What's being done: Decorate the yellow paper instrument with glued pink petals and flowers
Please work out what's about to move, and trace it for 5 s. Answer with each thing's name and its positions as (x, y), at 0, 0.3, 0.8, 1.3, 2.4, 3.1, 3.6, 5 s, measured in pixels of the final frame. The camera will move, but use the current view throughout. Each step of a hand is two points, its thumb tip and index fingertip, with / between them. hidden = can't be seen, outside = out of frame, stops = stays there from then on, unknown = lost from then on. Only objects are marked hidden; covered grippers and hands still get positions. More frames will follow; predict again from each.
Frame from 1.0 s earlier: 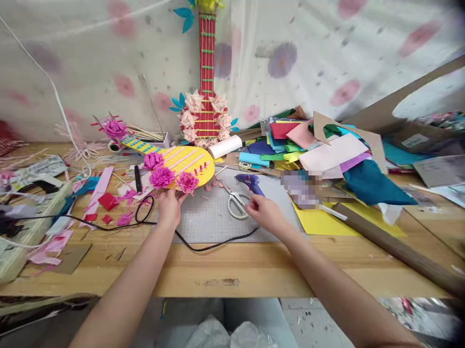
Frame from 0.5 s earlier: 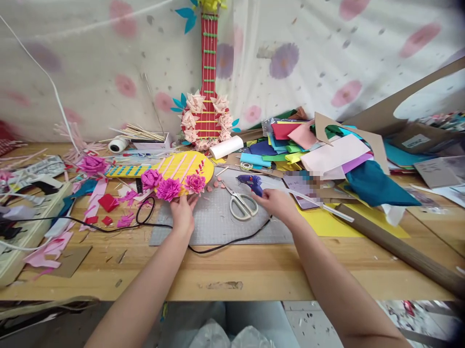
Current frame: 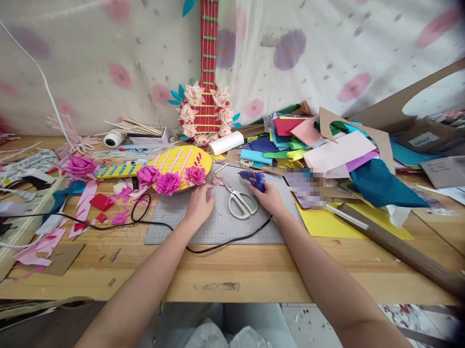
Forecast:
blue hot glue gun: (256, 180) (267, 176) (267, 176) (276, 172) (252, 175) (262, 173) (260, 174) (246, 173)
white-handled scissors: (238, 200) (240, 200) (236, 200) (256, 189) (271, 183) stops
left hand: (212, 197)/(215, 190) (230, 204)/(232, 192) (212, 199)/(213, 190) (260, 204)/(253, 189) (218, 200)/(219, 182) (221, 188)/(226, 184) (224, 188)/(227, 187) (227, 187)/(226, 186)
right hand: (250, 186)/(254, 189) (254, 186)/(258, 181) (253, 186)/(257, 181) (261, 181)/(268, 176) (241, 184)/(246, 181) (251, 182)/(255, 179) (250, 184)/(251, 180) (235, 187)/(242, 180)

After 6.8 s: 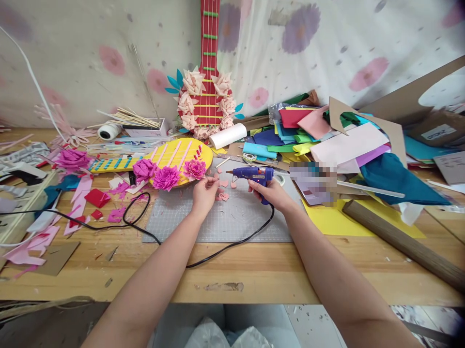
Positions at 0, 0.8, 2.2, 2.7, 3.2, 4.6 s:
small pink paper petal: (217, 178) (218, 180) (223, 184) (222, 183) (216, 176) (210, 168)
left hand: (219, 182)/(218, 182) (217, 180)/(217, 182) (225, 182)/(221, 184) (221, 183)/(222, 181) (218, 178)/(219, 174) (200, 168)/(192, 146)
right hand: (248, 181)/(251, 190) (241, 189)/(246, 194) (247, 184)/(254, 181) (225, 185)/(227, 184) (216, 174)/(218, 177) (206, 172)/(211, 162)

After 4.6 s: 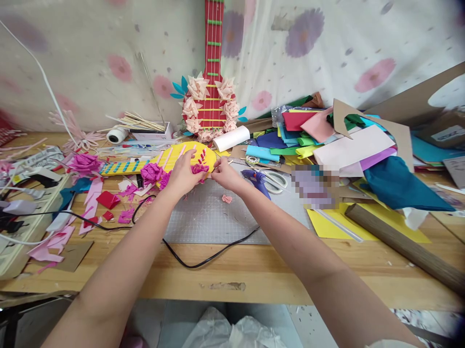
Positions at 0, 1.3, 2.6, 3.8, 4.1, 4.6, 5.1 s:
left hand: (205, 171)/(197, 150) (203, 171)/(197, 151) (237, 185)/(239, 184) (235, 183)/(237, 185) (235, 182)/(236, 183) (229, 184)/(230, 184) (224, 184)/(224, 183)
right hand: (210, 176)/(215, 166) (208, 178)/(209, 167) (259, 192)/(272, 195) (253, 179)/(253, 180) (254, 179)/(254, 180) (252, 180)/(253, 183) (247, 190)/(254, 199)

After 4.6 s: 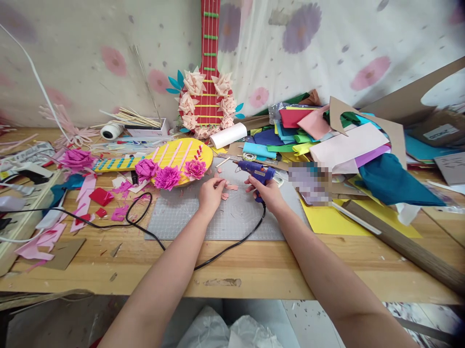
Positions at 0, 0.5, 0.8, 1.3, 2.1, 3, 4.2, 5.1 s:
blue hot glue gun: (259, 173) (253, 180) (253, 180) (252, 180) (258, 175) (251, 176) stops
small pink paper petal: (220, 178) (219, 178) (219, 178) (219, 177) (221, 179) (218, 177) (223, 176) (205, 176)
left hand: (225, 181)/(226, 180) (221, 181)/(220, 180) (221, 182)/(221, 181) (221, 180)/(221, 181) (225, 182)/(226, 182) (224, 175)/(224, 175) (206, 185)/(205, 157) (201, 171)/(198, 142)
right hand: (249, 176)/(249, 180) (243, 186)/(250, 195) (243, 185)/(250, 195) (243, 185)/(251, 197) (248, 178)/(250, 189) (250, 196)/(260, 197) (221, 173)/(226, 173) (204, 180)/(212, 173)

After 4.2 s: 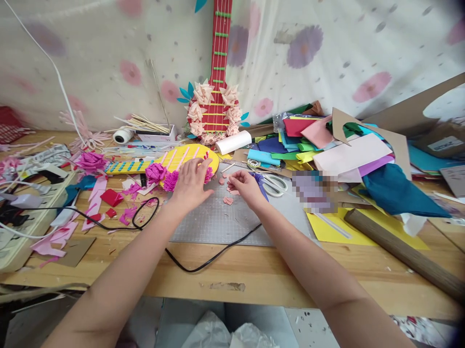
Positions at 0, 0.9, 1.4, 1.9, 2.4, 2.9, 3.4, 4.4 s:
small pink paper petal: (229, 181) (212, 181) (218, 183) (211, 181) (208, 181) (210, 180) hidden hidden
left hand: (212, 189)/(213, 162) (209, 175)/(206, 148) (209, 178)/(211, 150) (206, 175)/(205, 147) (206, 175)/(205, 149) (206, 177)/(205, 151) (203, 181)/(209, 154) (228, 193)/(229, 194)
right hand: (227, 178)/(232, 178) (211, 184)/(219, 178) (219, 186)/(225, 178) (209, 184)/(217, 178) (206, 181)/(216, 176) (208, 179)/(218, 175) (212, 176)/(219, 173) (238, 200)/(241, 201)

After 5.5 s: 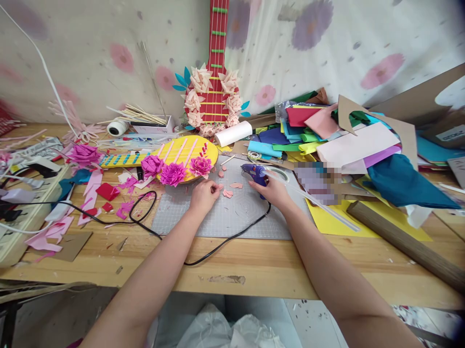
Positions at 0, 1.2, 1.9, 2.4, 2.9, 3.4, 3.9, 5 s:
blue hot glue gun: (256, 174) (251, 182) (251, 181) (250, 181) (254, 180) (258, 176) stops
right hand: (250, 182)/(255, 176) (242, 189)/(245, 194) (242, 187)/(245, 192) (242, 189)/(244, 191) (245, 187)/(250, 194) (252, 185)/(258, 179) (300, 182)/(322, 169) (296, 178)/(320, 165)

